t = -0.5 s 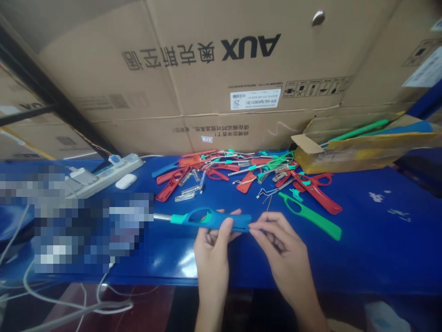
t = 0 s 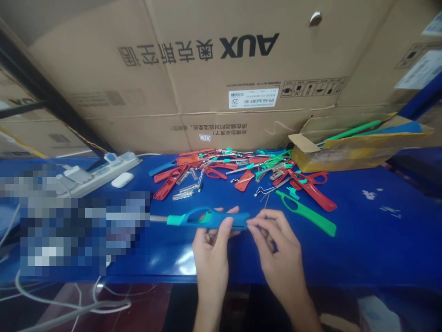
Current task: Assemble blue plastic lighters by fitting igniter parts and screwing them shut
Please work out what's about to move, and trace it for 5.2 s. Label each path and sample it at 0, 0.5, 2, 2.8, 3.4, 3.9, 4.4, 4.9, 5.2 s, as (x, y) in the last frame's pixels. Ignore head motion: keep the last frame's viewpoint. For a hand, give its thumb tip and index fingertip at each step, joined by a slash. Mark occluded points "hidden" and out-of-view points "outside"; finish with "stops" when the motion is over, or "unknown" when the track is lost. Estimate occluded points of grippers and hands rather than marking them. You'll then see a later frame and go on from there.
blue utility lighter: (204, 219) (203, 220) (214, 221) (206, 208) (227, 211) (229, 212) (230, 210) (227, 207) (223, 206)
screwdriver with clear and red handle: (266, 203) (266, 203) (266, 203) (282, 215) (298, 227) (288, 230) (281, 239) (278, 246) (278, 246)
left hand: (230, 215)/(221, 210) (229, 214)/(220, 210) (239, 223)/(226, 211) (222, 213)/(216, 201) (229, 211)/(242, 230) (229, 209)/(243, 235) (228, 211)/(240, 234) (227, 211)/(237, 220) (226, 211)/(234, 214)
right hand: (255, 226)/(247, 226) (254, 230)/(244, 227) (252, 230)/(244, 221) (258, 233)/(248, 230) (309, 228)/(335, 206) (294, 231)/(318, 207) (300, 238)/(320, 214) (286, 244)/(305, 233) (289, 241)/(291, 234)

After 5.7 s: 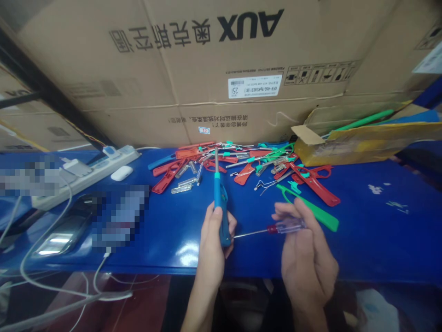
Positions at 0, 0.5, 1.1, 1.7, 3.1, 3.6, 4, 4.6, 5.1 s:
left hand: (220, 202)/(232, 211) (224, 204)/(232, 210) (222, 205)/(230, 210) (222, 205)/(231, 213) (221, 205)/(231, 214) (224, 203)/(232, 213) (223, 203)/(231, 204) (225, 204)/(224, 196) (225, 203)/(224, 196)
right hand: (299, 229)/(294, 207) (287, 218)/(286, 203) (293, 225)/(285, 205) (289, 221)/(289, 201) (280, 226)/(288, 213) (288, 225)/(286, 212) (284, 221)/(290, 203) (289, 225)/(294, 203) (290, 228)/(287, 212)

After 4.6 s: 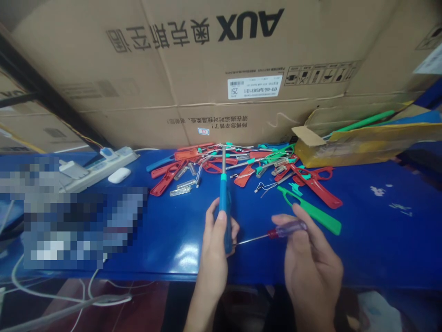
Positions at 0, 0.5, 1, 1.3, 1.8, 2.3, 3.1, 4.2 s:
blue utility lighter: (225, 203) (224, 203) (221, 202) (218, 202) (217, 201) (216, 201) (218, 201) (215, 197)
screwdriver with clear and red handle: (272, 234) (274, 241) (269, 235) (267, 241) (266, 236) (265, 238) (263, 237) (256, 252)
left hand: (226, 207)/(224, 198) (225, 207)/(224, 198) (222, 206)/(220, 198) (218, 206)/(220, 200) (218, 207)/(221, 203) (216, 206)/(219, 201) (218, 205)/(219, 200) (216, 215)/(218, 198)
right hand: (292, 229)/(296, 206) (292, 232)/(290, 216) (293, 232)/(293, 205) (280, 240)/(278, 226) (279, 225)/(275, 210) (275, 228)/(273, 208) (266, 228)/(267, 231) (255, 245)/(256, 266)

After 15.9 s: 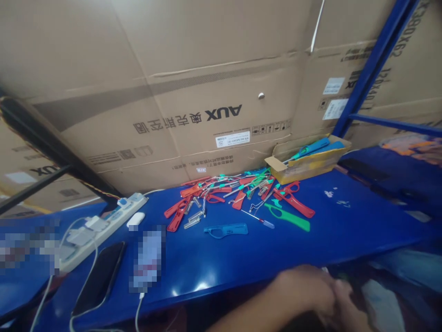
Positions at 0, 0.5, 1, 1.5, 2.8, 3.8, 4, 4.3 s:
left hand: (336, 319)/(342, 309) (224, 190)/(224, 191) (231, 196)/(230, 193) (229, 195)/(233, 192) (228, 191)/(232, 188) (225, 193)/(231, 189) (225, 193)/(232, 189) (228, 195)/(234, 190)
right hand: (327, 278)/(322, 289) (266, 199)/(260, 199) (258, 185)/(254, 185) (262, 184)/(259, 182) (258, 190)/(257, 186) (258, 191)/(260, 198) (258, 191)/(259, 199) (260, 192)/(257, 193)

